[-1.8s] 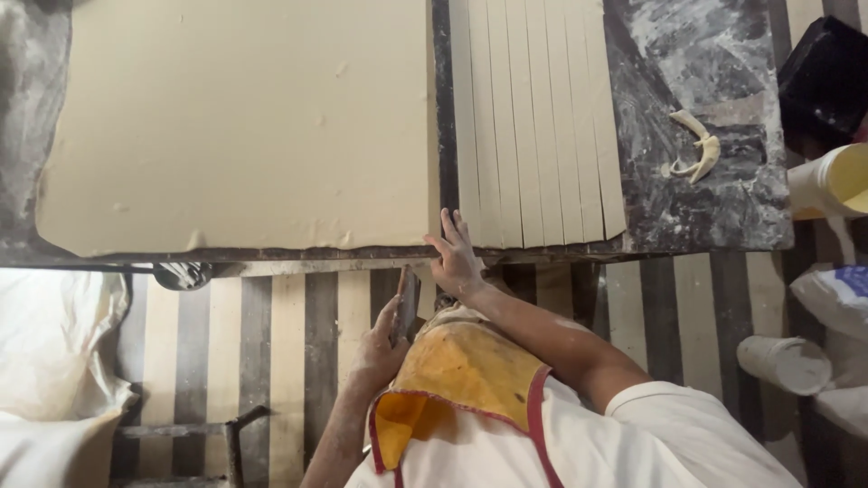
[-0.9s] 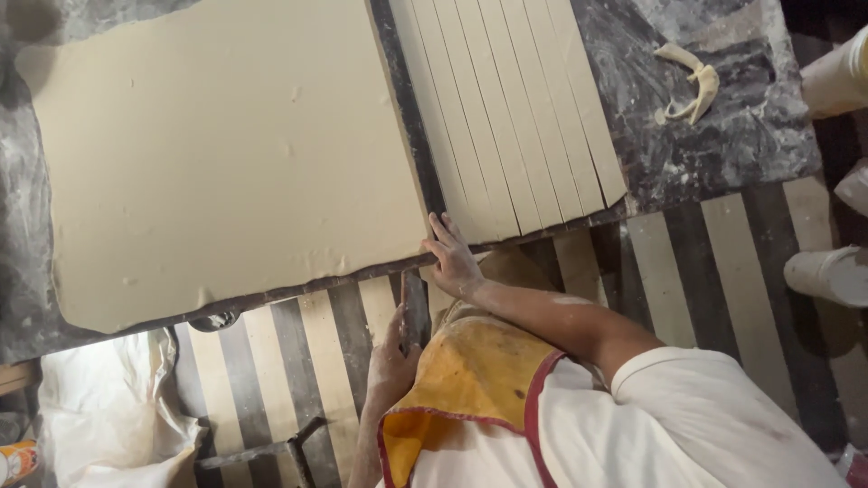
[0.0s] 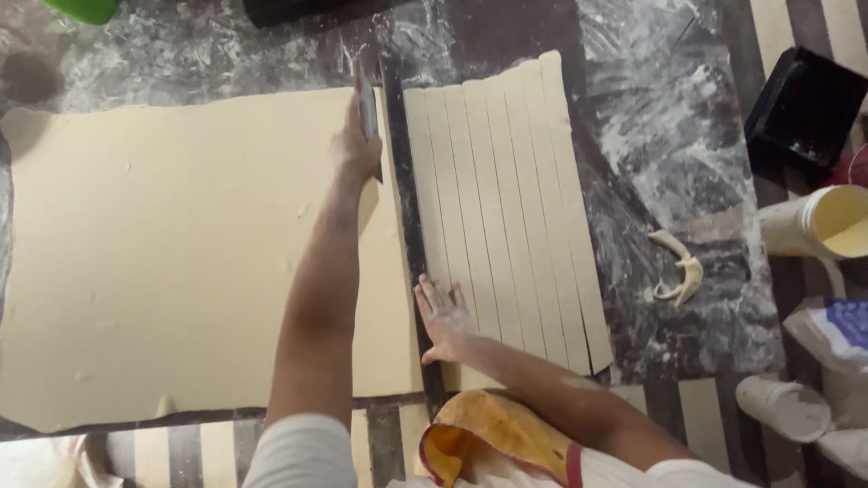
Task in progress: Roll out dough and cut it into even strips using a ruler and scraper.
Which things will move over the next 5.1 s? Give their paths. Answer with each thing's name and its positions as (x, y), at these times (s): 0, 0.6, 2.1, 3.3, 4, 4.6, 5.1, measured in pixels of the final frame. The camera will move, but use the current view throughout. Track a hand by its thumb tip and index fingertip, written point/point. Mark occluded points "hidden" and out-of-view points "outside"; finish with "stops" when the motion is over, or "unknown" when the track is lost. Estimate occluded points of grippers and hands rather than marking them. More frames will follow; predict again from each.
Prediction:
long black ruler: (410, 224) (412, 219) (395, 221) (385, 248) (390, 235) (407, 235) (389, 298)
metal dough scraper: (368, 115) (411, 329) (390, 437) (348, 247) (380, 221) outside outside
left hand: (370, 140)/(352, 93) (413, 360)/(398, 322) (394, 481)/(369, 430) (345, 273)/(327, 230) (387, 240)/(371, 210) outside/(401, 484) outside
right hand: (425, 363)/(421, 284) (433, 346)/(419, 266) (419, 371)/(403, 349) (415, 401)/(402, 315) (426, 376)/(407, 297) (447, 390)/(439, 344) (410, 407)/(388, 386)

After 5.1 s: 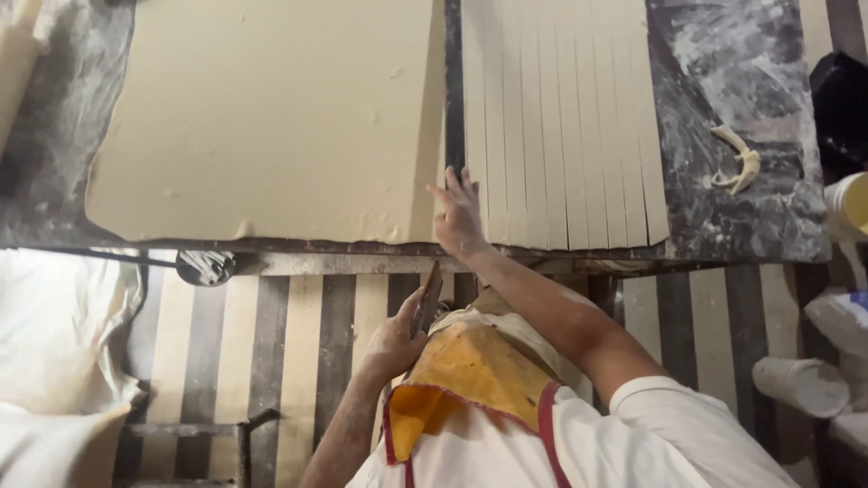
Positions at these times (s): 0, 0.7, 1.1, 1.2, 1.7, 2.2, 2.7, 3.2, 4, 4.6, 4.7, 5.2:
long black ruler: (454, 95) (469, 160) (468, 150) (467, 139) (456, 102) (459, 97) (465, 106) (464, 112) (437, 144) (445, 152) (446, 151) (444, 138)
metal dough scraper: (427, 300) (414, 316) (420, 301) (421, 290) (424, 102) outside (450, 254) (406, 333) (381, 328) (392, 315) (395, 310) (383, 252)
left hand: (423, 337)/(418, 288) (402, 357)/(405, 306) (408, 339)/(408, 290) (404, 328)/(404, 280) (412, 120)/(403, 80) (441, 4)/outside (446, 272)/(442, 237) (403, 364)/(394, 322) (373, 364)/(374, 320) (380, 350)/(380, 304) (383, 345)/(384, 301) (365, 273)/(367, 232)
right hand: (446, 215)/(431, 189) (449, 270)/(439, 248) (453, 268)/(448, 241) (451, 264)/(451, 230) (453, 220)/(458, 154) (456, 209)/(459, 148) (468, 218)/(468, 153) (464, 267)/(461, 231) (423, 273)/(415, 246) (429, 273)/(416, 257) (430, 271)/(418, 256) (430, 273)/(441, 214)

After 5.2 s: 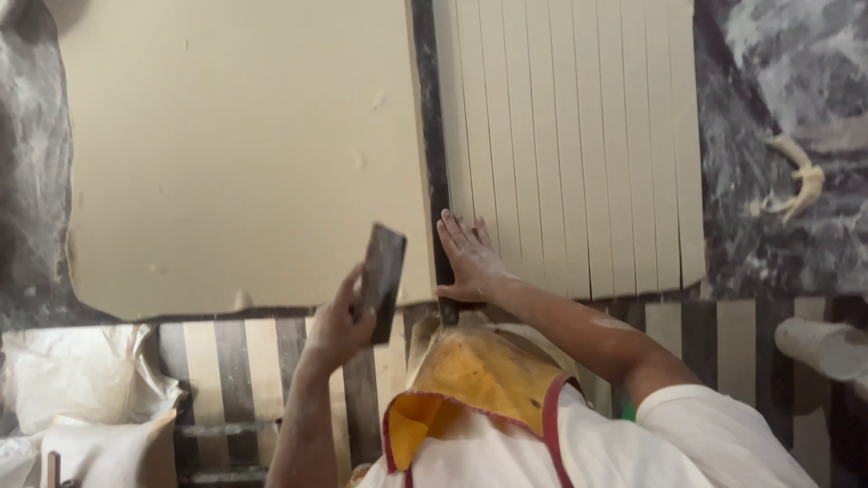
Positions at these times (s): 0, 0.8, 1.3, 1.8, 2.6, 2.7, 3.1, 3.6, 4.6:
long black ruler: (433, 129) (426, 101) (436, 120) (415, 128) (411, 153) (412, 157) (422, 162) (435, 173) (443, 195)
metal dough scraper: (381, 282) outside (407, 407) (400, 377) (384, 376) (385, 380) (388, 383) stops
left hand: (365, 311)/(359, 261) (410, 22)/outside (405, 436)/(396, 390) (395, 414)/(381, 367) (378, 415)/(370, 373) (378, 416)/(369, 373) (379, 422)/(370, 378) stops
right hand: (436, 290)/(441, 220) (444, 243)/(432, 159) (455, 254)/(446, 171) (425, 276)/(413, 239) (424, 315)/(412, 283) (426, 316)/(414, 286) (427, 308)/(412, 284) (434, 310)/(421, 287) (442, 345)/(429, 320)

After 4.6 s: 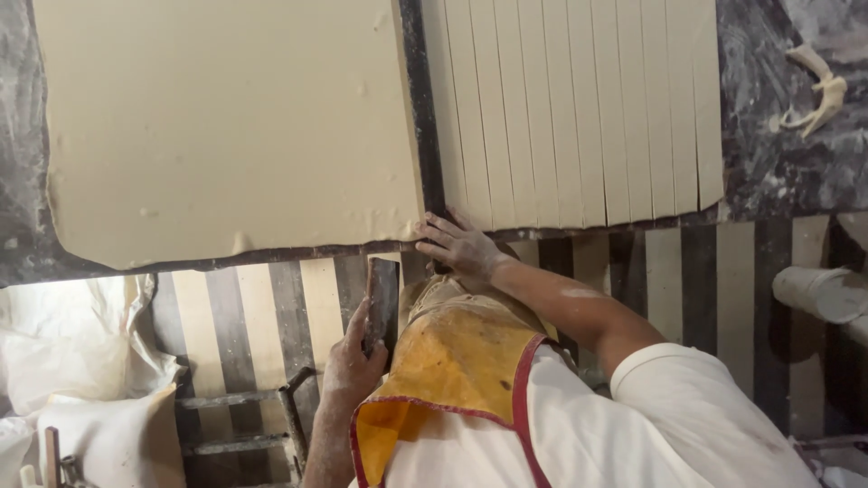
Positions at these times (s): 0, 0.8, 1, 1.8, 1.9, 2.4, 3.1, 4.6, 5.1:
long black ruler: (423, 108) (408, 91) (388, 81) (359, 36) (364, 42) (389, 14) (383, 8) (406, 49) (396, 54)
metal dough scraper: (382, 305) (380, 295) (349, 218) outside outside (362, 274) (395, 275) (395, 287) (364, 238)
left hand: (378, 344)/(363, 299) (372, 335)/(356, 288) (346, 256)/(324, 208) outside outside (358, 302)/(347, 263) (391, 308)/(380, 264) (388, 322)/(382, 277) (355, 262)/(337, 215)
right hand: (434, 272)/(418, 245) (430, 291)/(406, 243) (418, 265)/(400, 196) (377, 186)/(364, 100) (379, 181)/(367, 93) (399, 164)/(393, 83) (387, 172)/(368, 145) (417, 228)/(405, 207) (414, 213)/(411, 157)

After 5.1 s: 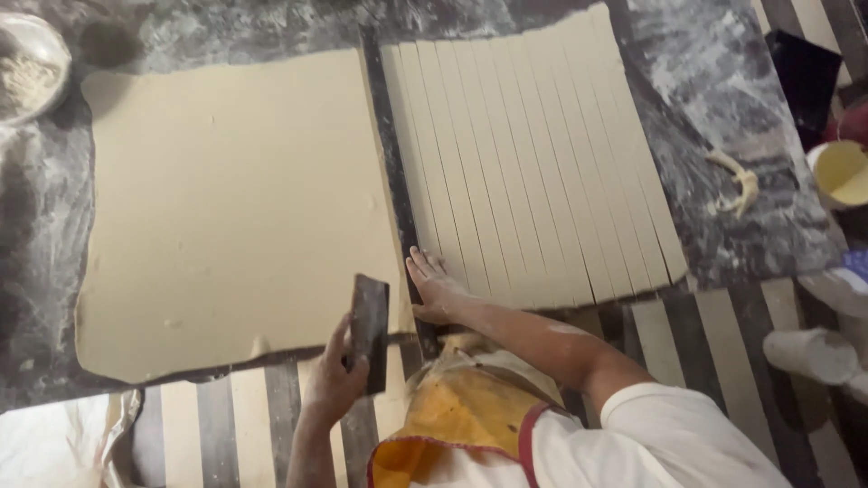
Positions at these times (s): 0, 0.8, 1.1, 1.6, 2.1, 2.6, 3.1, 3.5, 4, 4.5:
long black ruler: (395, 176) (396, 183) (405, 169) (426, 198) (400, 211) (400, 217) (406, 221) (406, 216) (397, 200) (384, 182)
metal dough scraper: (369, 332) (352, 78) (404, 220) (414, 420) (401, 420) (393, 422) (386, 413) (386, 399) (365, 317) (342, 78)
left hand: (361, 357)/(344, 311) (357, 84)/(342, 53) (409, 248)/(392, 211) (416, 459)/(397, 415) (400, 460)/(386, 413) (392, 463)/(378, 412) (382, 459)/(372, 407) (381, 442)/(370, 392) (350, 346)/(339, 298) (344, 96)/(328, 55)
right hand: (414, 309)/(410, 258) (425, 296)/(408, 227) (441, 282)/(417, 214) (446, 313)/(440, 273) (414, 319)/(395, 300) (412, 341)/(396, 332) (417, 346)/(401, 335) (418, 343)/(404, 330) (414, 330)/(408, 265) (413, 315)/(402, 243)

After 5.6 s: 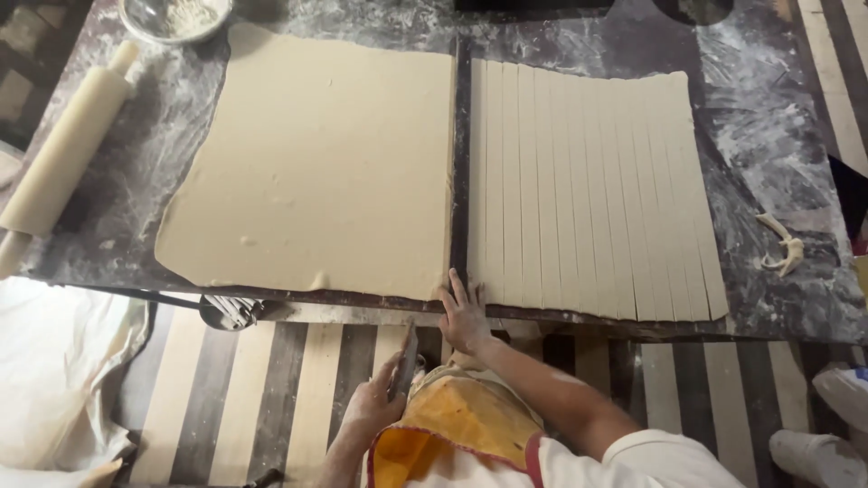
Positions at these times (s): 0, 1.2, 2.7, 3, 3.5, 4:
long black ruler: (461, 169) (459, 208) (435, 176) (437, 187) (451, 175) (474, 198)
metal dough scraper: (406, 361) (409, 393) (419, 91) (440, 97) (415, 229) (387, 379)
left hand: (402, 399)/(396, 352) (398, 431)/(399, 382) (419, 103)/(414, 71) (440, 108)/(437, 86) unknown
right hand: (444, 313)/(443, 283) (437, 342)/(427, 318) (428, 281)/(431, 222) (427, 282)/(431, 223) (440, 278)/(442, 213) (444, 339)/(445, 311)

